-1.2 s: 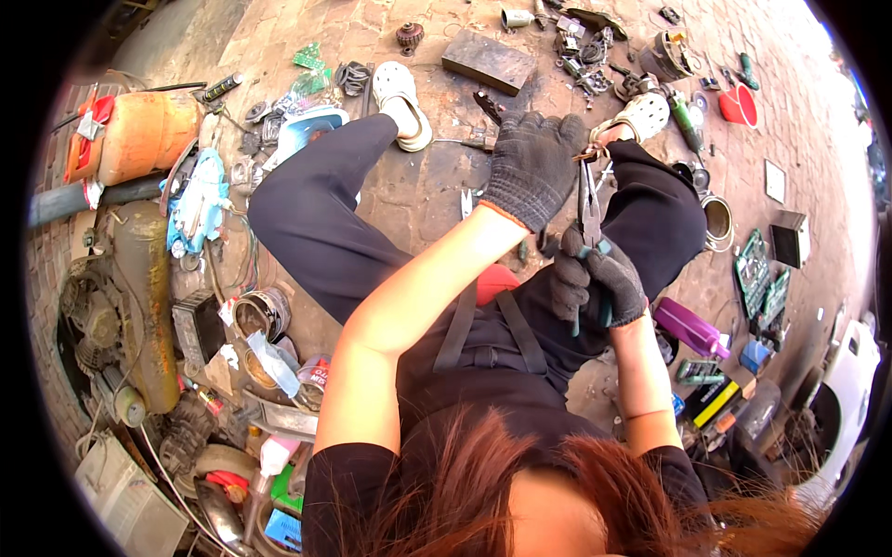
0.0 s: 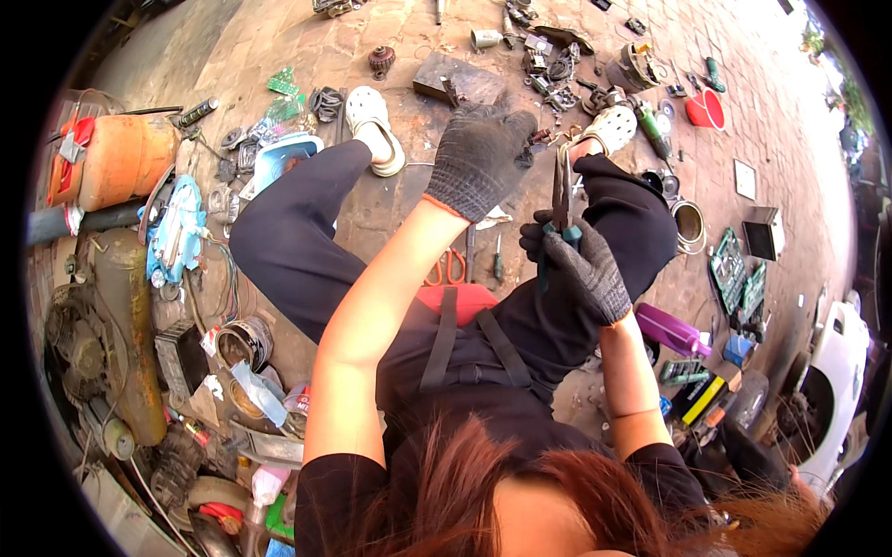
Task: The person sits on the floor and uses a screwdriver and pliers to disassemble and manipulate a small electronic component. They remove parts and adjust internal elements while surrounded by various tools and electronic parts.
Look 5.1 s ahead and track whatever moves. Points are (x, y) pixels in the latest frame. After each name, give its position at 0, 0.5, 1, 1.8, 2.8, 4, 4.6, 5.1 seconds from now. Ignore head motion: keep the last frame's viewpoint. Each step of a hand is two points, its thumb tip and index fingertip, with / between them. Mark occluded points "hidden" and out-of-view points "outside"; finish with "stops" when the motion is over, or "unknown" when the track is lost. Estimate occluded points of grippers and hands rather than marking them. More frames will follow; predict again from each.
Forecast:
teal-handled long-nose pliers: (562, 220) (561, 211) (547, 229) (519, 259) (516, 254) (523, 271) (499, 273) (540, 202)
small electronic component with copper wire: (531, 142) (524, 146) (530, 157) (506, 189) (490, 200) (489, 204) (477, 200) (416, 118)
left hand: (522, 153)/(526, 128) (514, 150)/(517, 139) (521, 161)/(515, 152) (499, 182)/(504, 175) (494, 220)/(502, 183) (492, 254)/(492, 215) (482, 220)/(493, 193) (451, 137)/(434, 119)
right hand: (550, 237)/(541, 219) (545, 232)/(554, 210) (541, 245)/(527, 242) (536, 262)/(514, 270) (501, 275)/(506, 265) (514, 294)/(508, 296) (488, 299)/(479, 295) (522, 208)/(520, 204)

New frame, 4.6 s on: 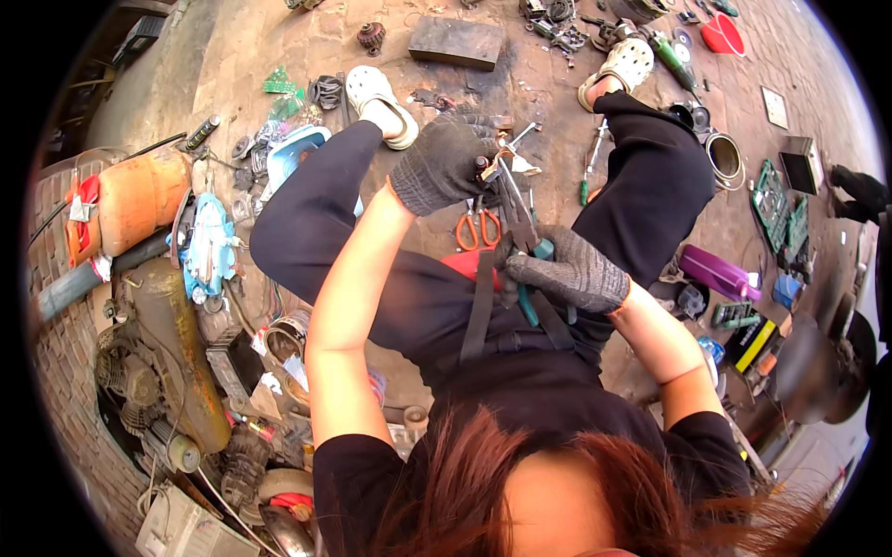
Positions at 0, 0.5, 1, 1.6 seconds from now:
teal-handled long-nose pliers: (524, 237) (562, 152) (564, 196) (563, 218)
small electronic component with copper wire: (489, 162) (409, 89) (439, 120) (467, 122)
left hand: (499, 182)/(505, 152) (450, 100)/(430, 85) (463, 126)/(447, 146) (490, 127)/(483, 141)
right hand: (513, 269)/(506, 263) (543, 161)/(542, 157) (546, 202)/(561, 200) (534, 218)/(549, 220)

